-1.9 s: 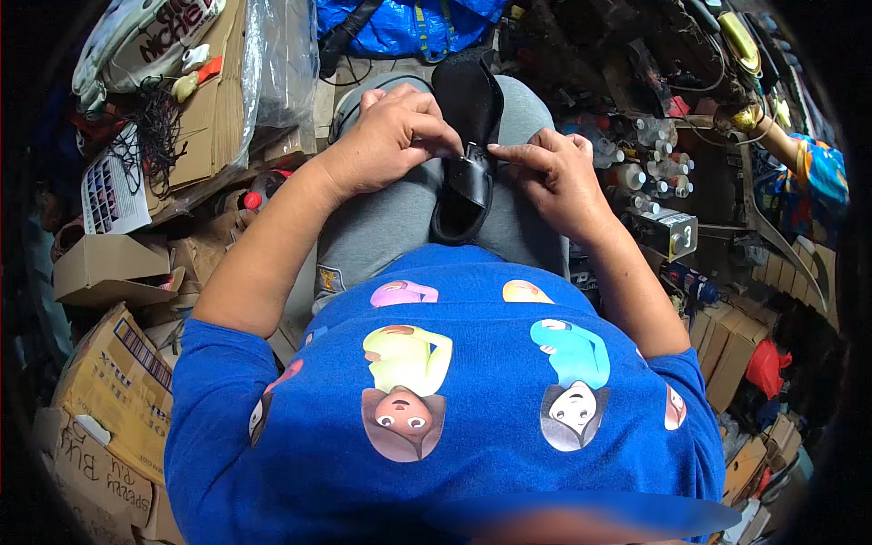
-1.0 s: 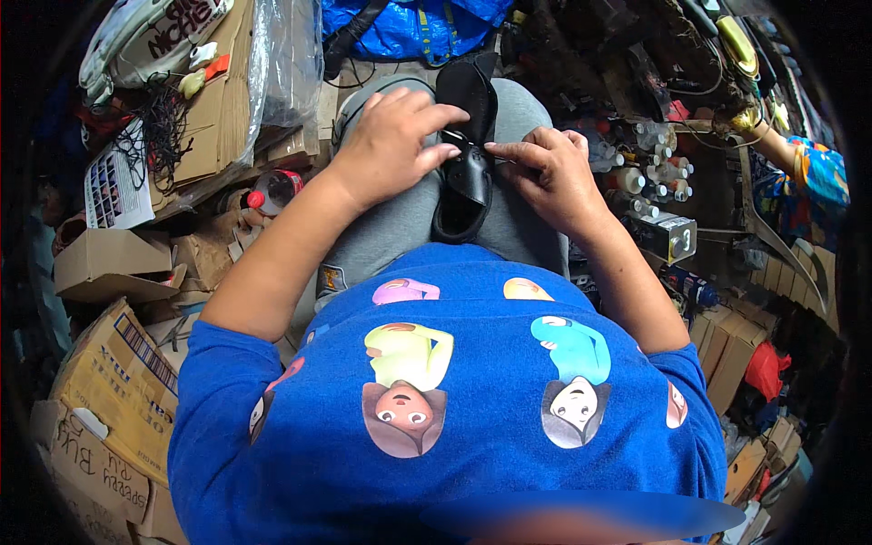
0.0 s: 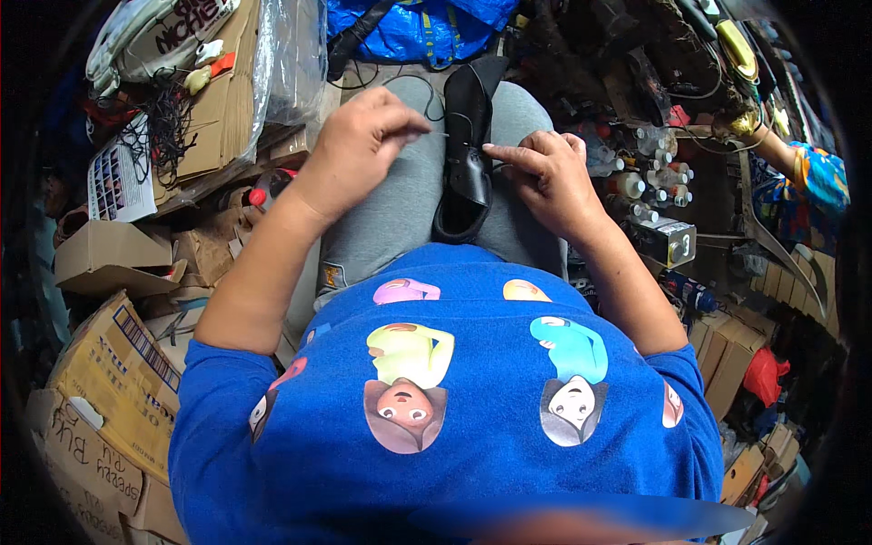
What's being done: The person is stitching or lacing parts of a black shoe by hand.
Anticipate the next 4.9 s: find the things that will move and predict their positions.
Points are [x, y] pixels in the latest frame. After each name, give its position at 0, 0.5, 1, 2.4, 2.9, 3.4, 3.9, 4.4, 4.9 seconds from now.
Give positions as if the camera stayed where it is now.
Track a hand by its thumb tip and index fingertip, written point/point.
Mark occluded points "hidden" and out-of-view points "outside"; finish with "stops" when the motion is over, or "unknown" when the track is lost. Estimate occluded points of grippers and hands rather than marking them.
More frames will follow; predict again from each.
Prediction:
silver sewing needle: [436, 134] [456, 144] [456, 143] [457, 142] [449, 142] [457, 145] [460, 144] [457, 143] [446, 149]
left hand: [405, 131]/[421, 124] [431, 144]/[445, 137] [429, 143]/[444, 138] [432, 148]/[447, 140] [422, 144]/[433, 136] [433, 147]/[448, 139] [429, 143]/[449, 137] [433, 142]/[445, 135] [423, 144]/[432, 137]
right hand: [516, 175]/[492, 155] [521, 160]/[493, 150] [528, 159]/[493, 149] [523, 169]/[492, 155] [517, 180]/[491, 156] [517, 178]/[491, 156] [523, 170]/[492, 154] [523, 165]/[492, 155] [515, 167]/[493, 154]

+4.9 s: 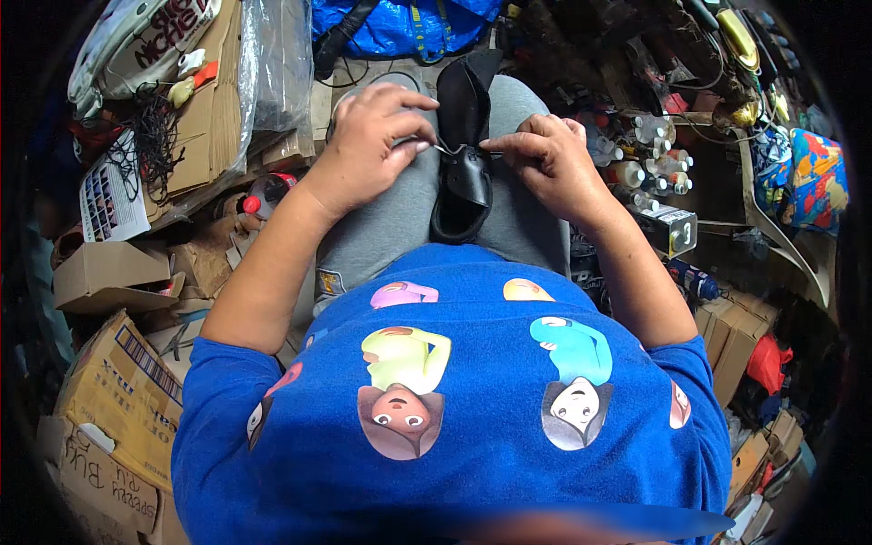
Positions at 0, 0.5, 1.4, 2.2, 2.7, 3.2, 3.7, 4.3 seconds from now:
black leather shoe upper: [463, 150] [461, 139] [497, 153] [516, 151] [476, 154] stops
black stitching thread: [407, 75] [368, 109] [359, 161] [359, 161] [359, 161] [368, 128] [367, 122] [476, 149]
silver sewing needle: [441, 149] [488, 207] [483, 182] hidden hidden [461, 159] [448, 166] [471, 147]
left hand: [417, 144]/[427, 137] [461, 206]/[471, 199] [485, 218]/[470, 171] [494, 209]/[491, 179] [438, 180]/[432, 139] [445, 171]/[451, 150] [427, 169]/[439, 159] [452, 153]/[454, 142]
right hand: [514, 164]/[491, 152] [470, 113]/[464, 73] [502, 129]/[520, 130] [535, 133]/[551, 128] [514, 153]/[535, 124] [531, 185]/[515, 166] [528, 192]/[513, 166] [527, 186]/[507, 162]

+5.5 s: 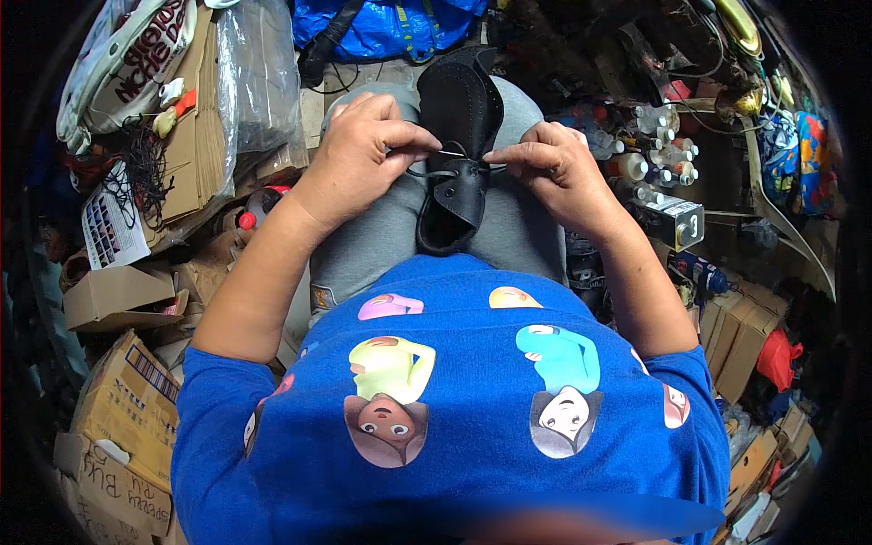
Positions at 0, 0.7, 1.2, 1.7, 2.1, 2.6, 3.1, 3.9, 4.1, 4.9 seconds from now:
black stitching thread: [432, 173] [431, 174] [432, 175] [432, 176] [437, 173] [429, 171] [433, 169] [442, 173] [340, 119] [342, 138]
left hand: [412, 155]/[430, 143] [401, 157]/[424, 148] [408, 157]/[432, 148] [412, 157]/[438, 147] [425, 163]/[448, 152] [423, 158]/[448, 152] [423, 165]/[443, 151] [424, 182]/[438, 160] [429, 169]/[433, 150] [449, 148]/[453, 142]

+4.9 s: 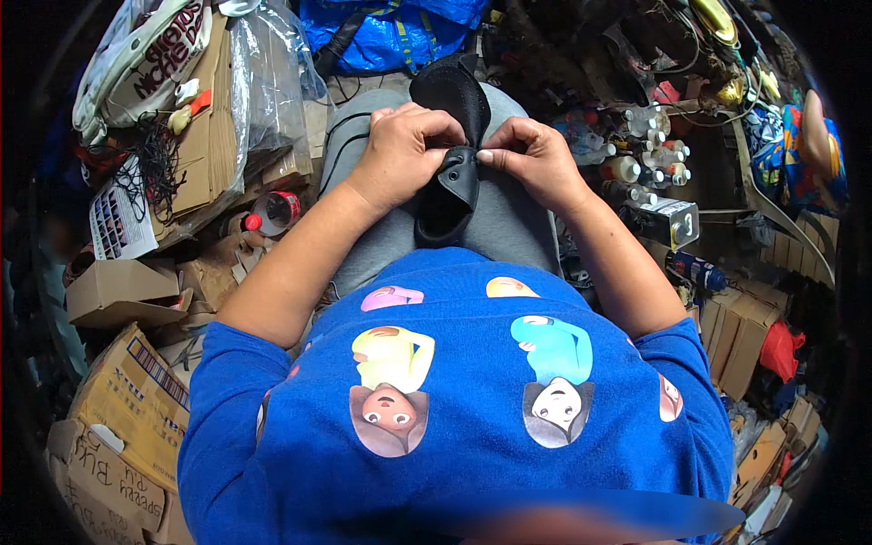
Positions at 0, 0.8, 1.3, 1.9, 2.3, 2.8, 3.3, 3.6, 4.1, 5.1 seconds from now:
black stitching thread: [349, 139] [503, 167] [482, 151] [396, 151] [393, 177] [414, 148] [419, 149] [411, 150] [495, 142] [481, 138]
silver sewing needle: hidden hidden hidden hidden hidden hidden hidden hidden [514, 129] [484, 137]
left hand: [448, 148]/[451, 142] [423, 155]/[436, 149] [418, 155]/[432, 148] [238, 153]/[243, 148] [269, 118]/[282, 129] [53, 197]/[49, 195] [380, 145]/[375, 137] [221, 156]/[222, 159] [461, 139]/[465, 111] [457, 143]/[448, 133]
right hand: [484, 159]/[489, 153] [550, 179]/[554, 177] [507, 146]/[505, 139] [623, 143]/[622, 145] [667, 95]/[647, 108] [708, 226]/[711, 219] [501, 156]/[509, 159] [575, 151]/[582, 165] [531, 142]/[527, 128] [503, 144]/[496, 131]

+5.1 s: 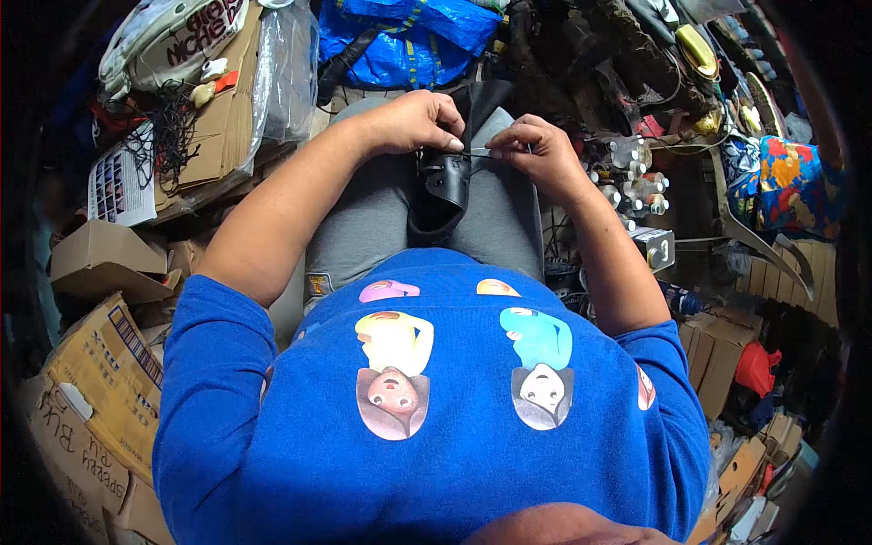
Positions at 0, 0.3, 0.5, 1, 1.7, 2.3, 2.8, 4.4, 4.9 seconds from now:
black stitching thread: [478, 151] [476, 157] [471, 158] [426, 168] [447, 151] [430, 148] [408, 148] hidden hidden
left hand: [458, 152]/[449, 143] [457, 152]/[451, 144] [458, 152]/[453, 144] [458, 152]/[465, 149] [443, 153]/[470, 152] [447, 127]/[465, 98] [371, 157]/[371, 143] unknown
right hand: [498, 158]/[492, 146] [493, 163]/[485, 151] [489, 165]/[486, 154] [487, 168]/[486, 159] [495, 159]/[480, 159] [489, 151]/[482, 145] [542, 127]/[539, 132] [569, 204]/[569, 183] [573, 192]/[569, 173]

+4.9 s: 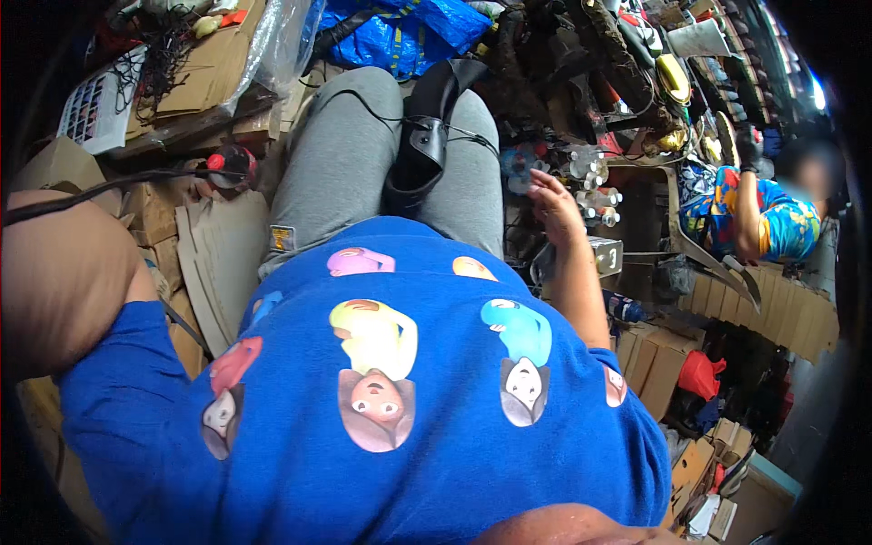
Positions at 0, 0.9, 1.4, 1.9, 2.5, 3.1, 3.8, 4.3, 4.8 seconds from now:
black leather shoe upper: [428, 135] [436, 120] [445, 152] [457, 152] [432, 146] [452, 145] [442, 143] [432, 148] [437, 132]
right hand: [535, 187]/[533, 171] [478, 72]/[486, 79] [501, 156]/[496, 149] [482, 145]/[484, 140] [461, 146]/[464, 118] [480, 130]/[496, 135] [477, 148]/[486, 157] [473, 143]/[487, 156] [457, 132]/[478, 136]

